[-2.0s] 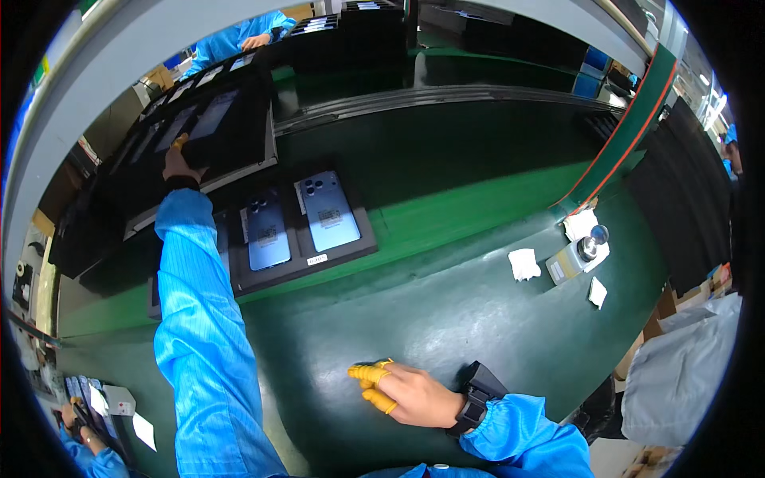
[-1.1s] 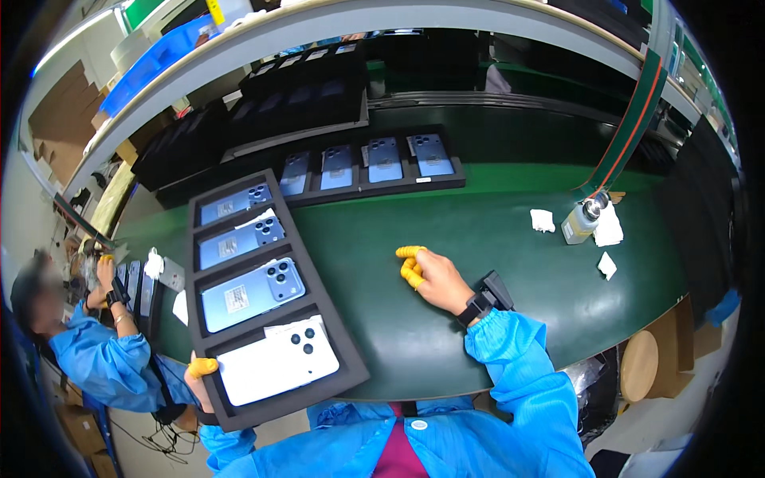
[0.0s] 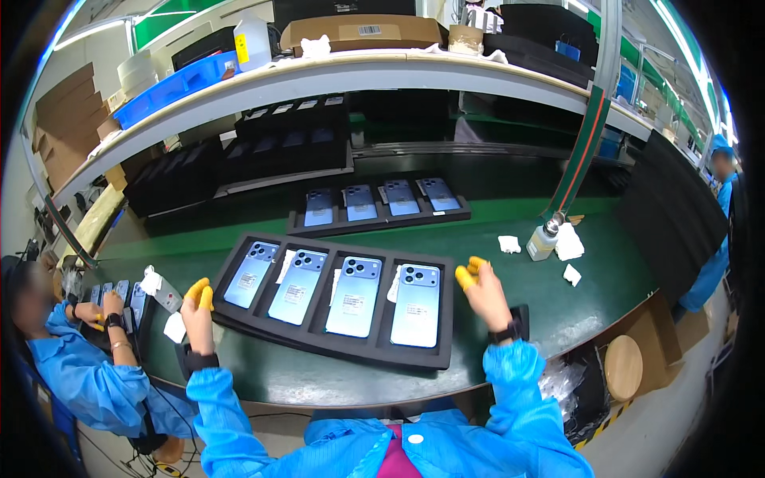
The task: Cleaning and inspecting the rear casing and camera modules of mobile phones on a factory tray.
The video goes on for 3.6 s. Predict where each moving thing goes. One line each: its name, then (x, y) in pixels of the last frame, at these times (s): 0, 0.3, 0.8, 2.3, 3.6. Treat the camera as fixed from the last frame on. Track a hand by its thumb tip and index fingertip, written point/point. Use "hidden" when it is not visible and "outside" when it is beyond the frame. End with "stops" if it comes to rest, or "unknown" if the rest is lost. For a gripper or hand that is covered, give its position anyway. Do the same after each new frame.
black foam four-slot tray: (329, 296) (330, 292) (366, 309) (348, 310) (345, 318)
light blue phone: (250, 275) (252, 271) (272, 320) (258, 321) (255, 321)
light blue phone: (298, 287) (299, 283) (337, 311) (320, 313) (316, 319)
light blue phone: (354, 296) (356, 292) (397, 298) (379, 299) (377, 313)
light blue phone: (417, 306) (418, 301) (451, 284) (433, 283) (435, 302)
left hand: (207, 290)/(205, 282) (223, 276)/(216, 275) (244, 348)/(231, 344) (257, 385)/(237, 359) (234, 276)/(243, 267)
right hand: (458, 272)/(473, 260) (436, 315)/(459, 295) (483, 293)/(493, 278) (470, 336)/(480, 301) (434, 259)/(433, 244)

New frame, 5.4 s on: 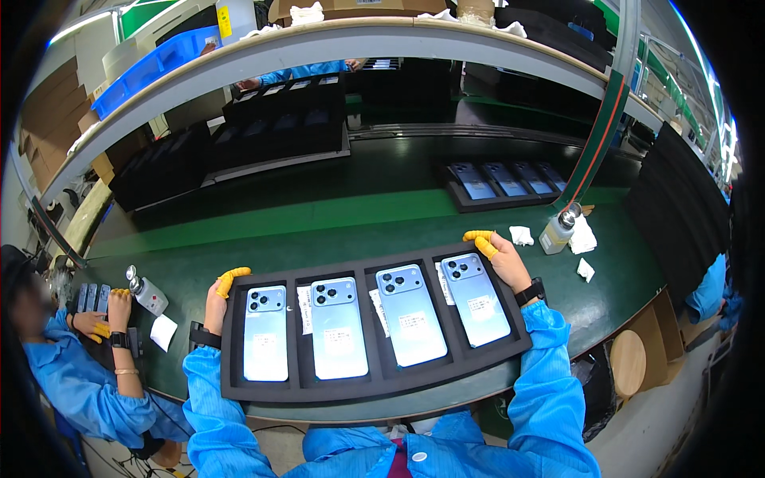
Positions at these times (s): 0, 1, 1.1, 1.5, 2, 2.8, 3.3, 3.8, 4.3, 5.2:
light blue phone: (411, 314) (411, 315) (412, 315) (408, 317) (419, 327) stops
light blue phone: (476, 300) (475, 299) (476, 300) (476, 300) (494, 308) (486, 308) (481, 310) stops
left hand: (227, 273)/(244, 271) (223, 274)/(241, 269) (222, 276)/(239, 267) (215, 275)/(229, 261) (176, 292)/(190, 262) (194, 275)/(209, 255) (204, 274)/(216, 254) (217, 269)/(229, 255) (239, 276)/(248, 267) (236, 275)/(246, 266)
right hand: (476, 241)/(467, 237) (476, 242)/(468, 234) (479, 243)/(472, 234) (486, 235)/(474, 232) (542, 231)/(521, 217) (524, 227)/(505, 218) (525, 229)/(504, 219) (516, 228)/(497, 225) (490, 253)/(482, 246) (483, 254)/(477, 244)

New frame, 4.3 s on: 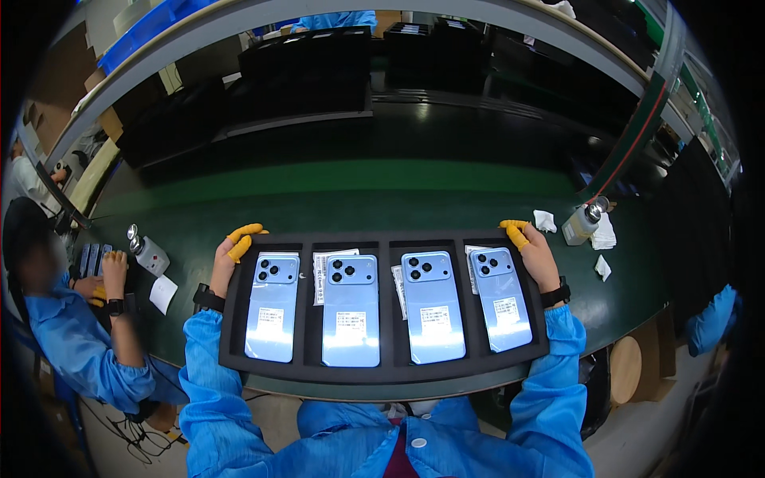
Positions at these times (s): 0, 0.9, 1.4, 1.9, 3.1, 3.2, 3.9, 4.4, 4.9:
left hand: (248, 238)/(259, 228) (245, 237)/(257, 227) (246, 235)/(258, 227) (244, 235)/(257, 226) (229, 235)/(257, 227) stops

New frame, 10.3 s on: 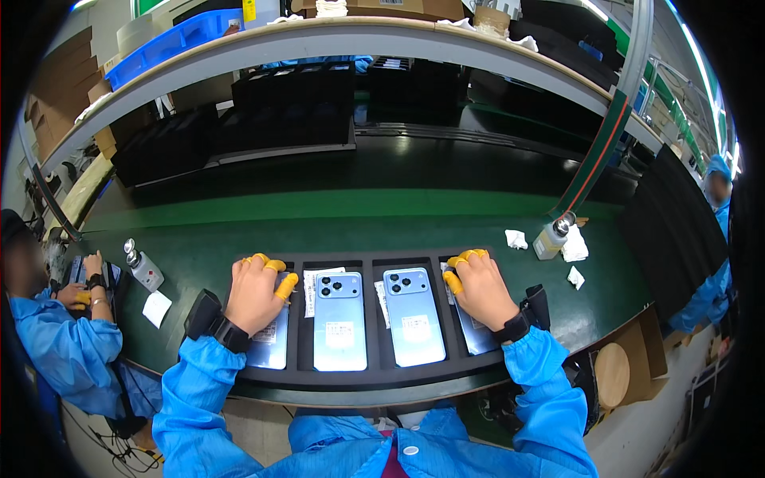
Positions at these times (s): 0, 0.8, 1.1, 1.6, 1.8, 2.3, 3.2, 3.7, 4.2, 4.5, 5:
light blue phone: (269, 325) (274, 284) (266, 278) stops
light blue phone: (339, 321) (339, 321) (339, 321) (341, 322) (338, 318) (339, 277) stops
light blue phone: (414, 317) (414, 317) (414, 317) (416, 318) (415, 313) (407, 274) stops
light blue phone: (478, 312) (469, 276) stops
left hand: (288, 281)/(279, 268) (291, 248)/(280, 233) (358, 279)/(346, 257) (352, 282)/(344, 273) (351, 275)/(338, 261) (361, 241)/(342, 225) (353, 253)/(345, 226) stops
right hand: (450, 277)/(457, 267) (443, 246)/(454, 226) (391, 272)/(401, 259) (387, 279)/(399, 266) (383, 280)/(405, 255) (381, 243)/(398, 222) (380, 252)/(394, 227) stops

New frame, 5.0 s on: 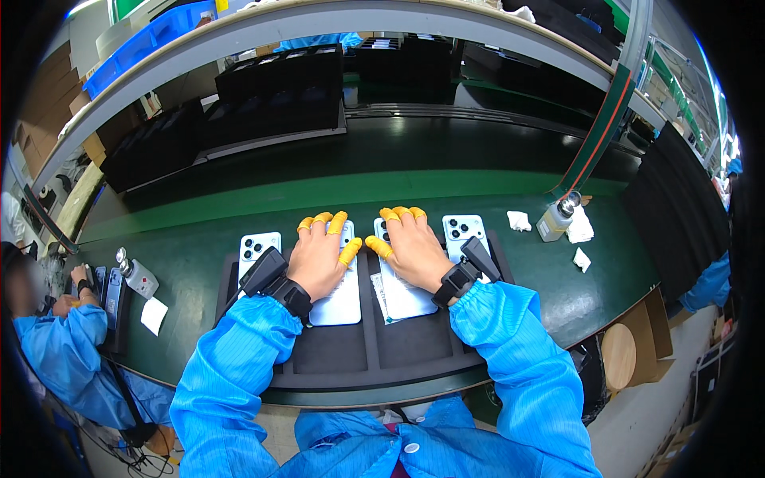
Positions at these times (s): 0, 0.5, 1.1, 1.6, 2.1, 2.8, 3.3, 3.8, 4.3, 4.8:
clear protective film: hidden hidden hidden hidden hidden (470, 255) (468, 254) (467, 251) (449, 188) (412, 243)

